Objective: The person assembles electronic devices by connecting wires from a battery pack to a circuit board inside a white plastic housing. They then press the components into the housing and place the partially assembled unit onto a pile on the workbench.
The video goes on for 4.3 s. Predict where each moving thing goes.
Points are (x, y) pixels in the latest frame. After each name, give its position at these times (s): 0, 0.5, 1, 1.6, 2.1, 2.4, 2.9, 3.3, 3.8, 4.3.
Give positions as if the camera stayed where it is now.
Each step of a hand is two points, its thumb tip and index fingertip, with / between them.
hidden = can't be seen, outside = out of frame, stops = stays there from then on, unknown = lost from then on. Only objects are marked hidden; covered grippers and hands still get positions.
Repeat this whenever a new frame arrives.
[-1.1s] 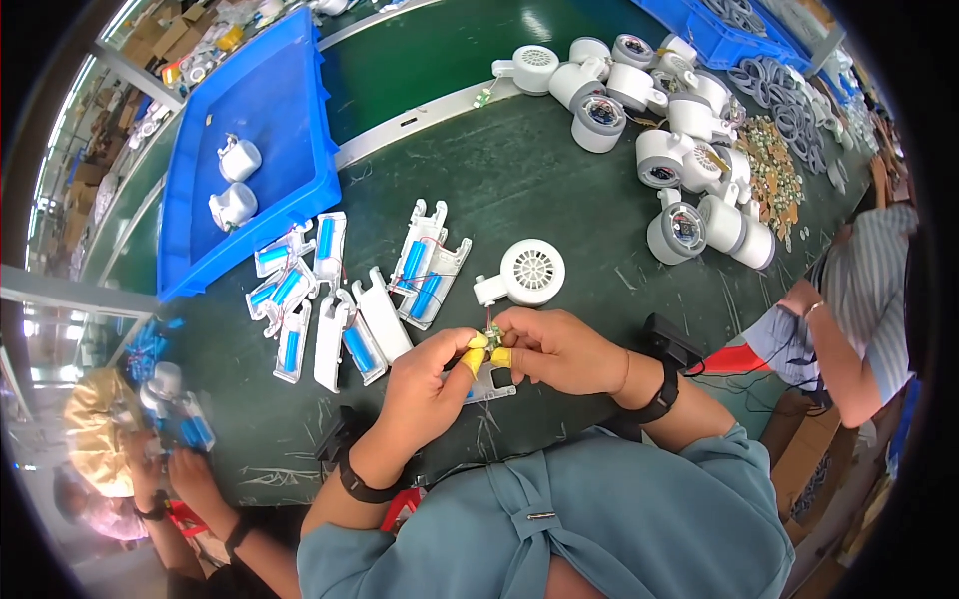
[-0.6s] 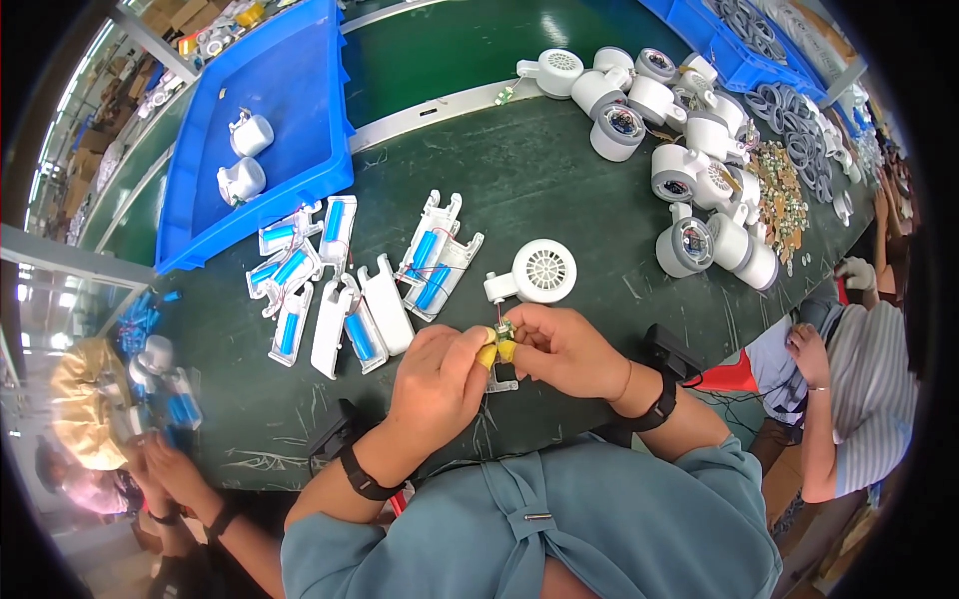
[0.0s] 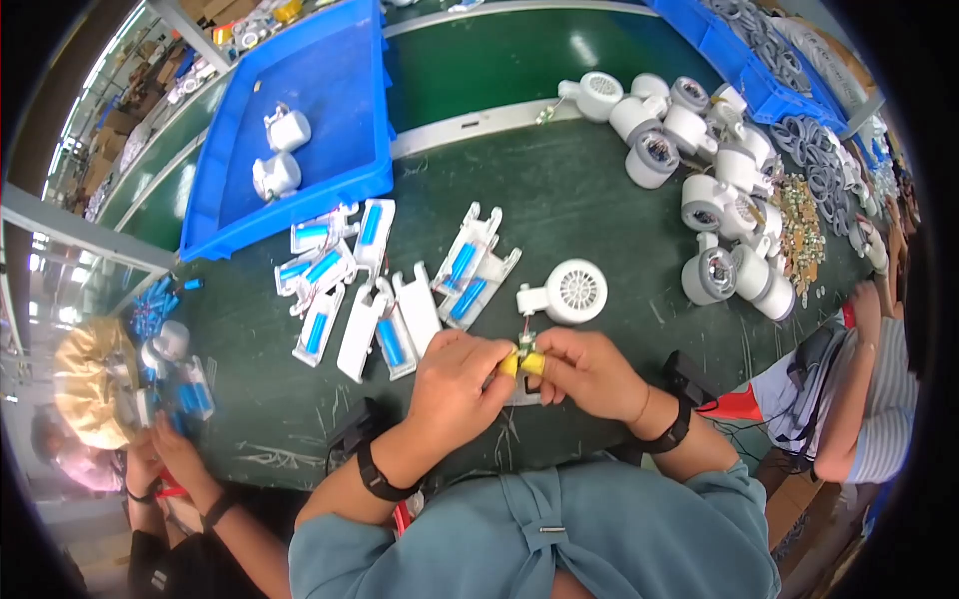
white fan housing with wired circuit board: (574, 292) (567, 291) (572, 293) (563, 292) (558, 302) (561, 297) (545, 319) (303, 413) (180, 341) (180, 341)
white battery holder with blue cell: (523, 394) (523, 393) (528, 395) (514, 383) (512, 382) (509, 381) (500, 416) (262, 445) (205, 393) (205, 393)
left hand: (505, 370)/(511, 352) (497, 376)/(508, 354) (500, 380)/(515, 357) (498, 372)/(493, 337) (489, 367)/(492, 339) (488, 367)/(490, 339) (484, 401)/(493, 380) (260, 420)/(260, 405) (328, 299)/(328, 276) (319, 249)/(322, 233)
right hand: (535, 361)/(526, 364) (531, 366)/(532, 364) (530, 368)/(532, 365) (550, 331)/(590, 264) (548, 335)/(579, 269) (549, 334)/(589, 266) (526, 347)/(568, 283) (531, 358)/(531, 324) (535, 351)/(531, 331) (529, 353)/(523, 340)

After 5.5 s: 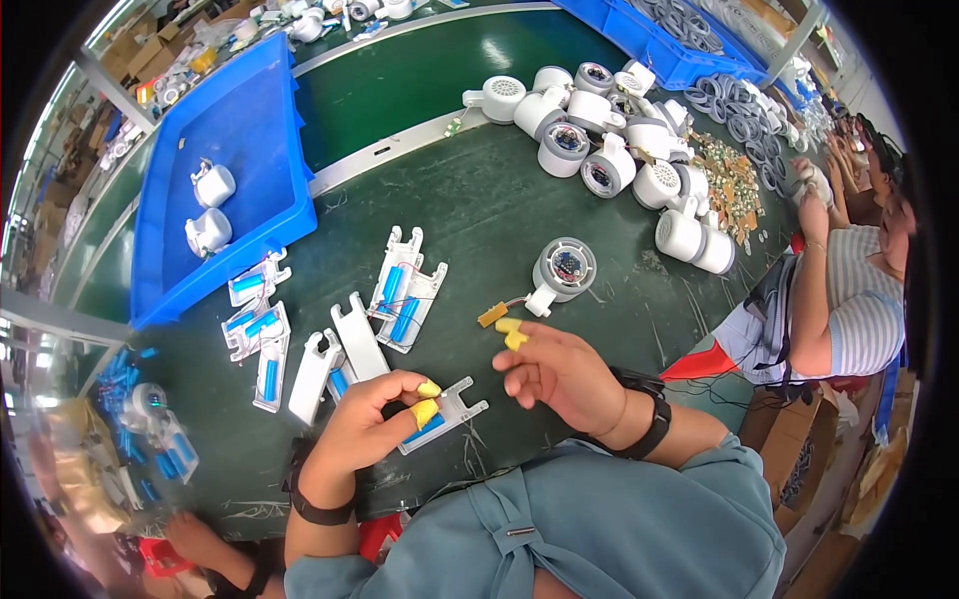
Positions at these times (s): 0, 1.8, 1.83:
white fan housing with wired circuit board: (565, 270) (457, 294) (456, 293)
right hand: (520, 342)/(499, 332) (470, 393)/(473, 392) (469, 392)/(472, 389)

